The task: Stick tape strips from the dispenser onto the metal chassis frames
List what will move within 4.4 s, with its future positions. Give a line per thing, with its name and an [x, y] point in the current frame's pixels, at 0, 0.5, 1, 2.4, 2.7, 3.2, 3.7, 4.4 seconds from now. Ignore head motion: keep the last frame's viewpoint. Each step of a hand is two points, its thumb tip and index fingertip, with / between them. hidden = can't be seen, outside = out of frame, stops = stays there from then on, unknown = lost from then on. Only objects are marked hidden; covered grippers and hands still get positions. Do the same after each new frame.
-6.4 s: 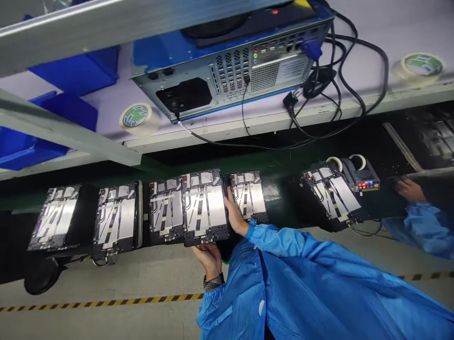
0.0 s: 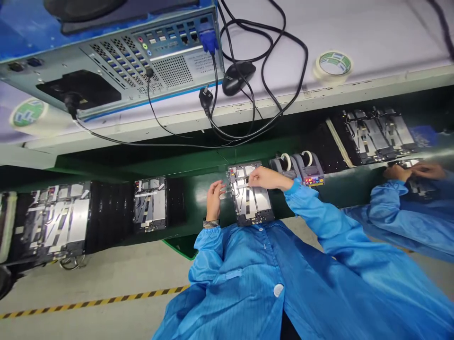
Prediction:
left hand: [220, 184]/[222, 182] [227, 184]/[229, 182] [232, 184]/[229, 181] [258, 207]/[255, 190] [258, 206]/[256, 192] [258, 206]/[256, 191] [252, 203]/[247, 187] [250, 202]/[244, 187]
right hand: [248, 186]/[252, 188] [242, 185]/[245, 185] [244, 185]/[245, 185] [254, 180]/[255, 183] [255, 181]/[255, 183] [256, 182]/[257, 181] [270, 181]/[275, 186] [313, 191]/[314, 193]

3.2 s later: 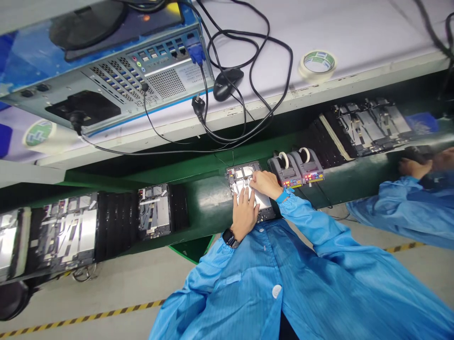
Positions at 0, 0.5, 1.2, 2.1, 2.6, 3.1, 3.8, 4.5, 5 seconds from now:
white tape strip: hidden hidden [312, 185] [326, 188] [297, 165] [273, 147] [251, 146] [250, 152] [250, 150]
left hand: [258, 205]/[255, 191] [252, 202]/[246, 187] [250, 201]/[244, 187] [248, 201]/[244, 188] [254, 182]/[253, 173] [258, 171]/[251, 161] stops
right hand: [254, 181]/[256, 181] [268, 180]/[274, 184] [313, 186]/[315, 189] [315, 185]/[325, 190] [288, 175]/[296, 166] [262, 167]/[273, 150] [258, 170]/[255, 146] [262, 172]/[251, 155] [256, 175]/[251, 153]

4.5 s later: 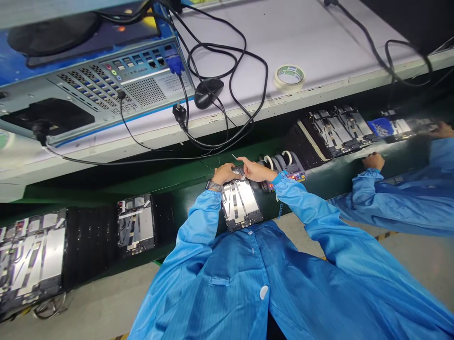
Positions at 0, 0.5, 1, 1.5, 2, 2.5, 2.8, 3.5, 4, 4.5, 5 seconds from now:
white tape strip: [235, 157] [235, 155] [246, 151] [248, 155] [250, 158] [216, 168] [210, 169] [214, 171] [219, 186] [220, 186] [222, 182]
left hand: [242, 177]/[235, 167] [243, 177]/[236, 167] [241, 177]/[237, 168] [202, 189]/[202, 184] [210, 202]/[210, 198] [218, 190]/[213, 184] [219, 188]/[215, 183] [219, 186]/[213, 180] [219, 186]/[216, 177] [219, 186]/[221, 181] [219, 186]/[221, 181]
right hand: [248, 176]/[236, 160] [242, 179]/[236, 159] [244, 176]/[245, 154] [242, 178]/[249, 157] [245, 179]/[250, 159] [227, 187]/[219, 172] [224, 183]/[213, 173] [223, 184]/[217, 175] [227, 191]/[221, 186] [227, 187]/[220, 186] [228, 191]/[221, 187]

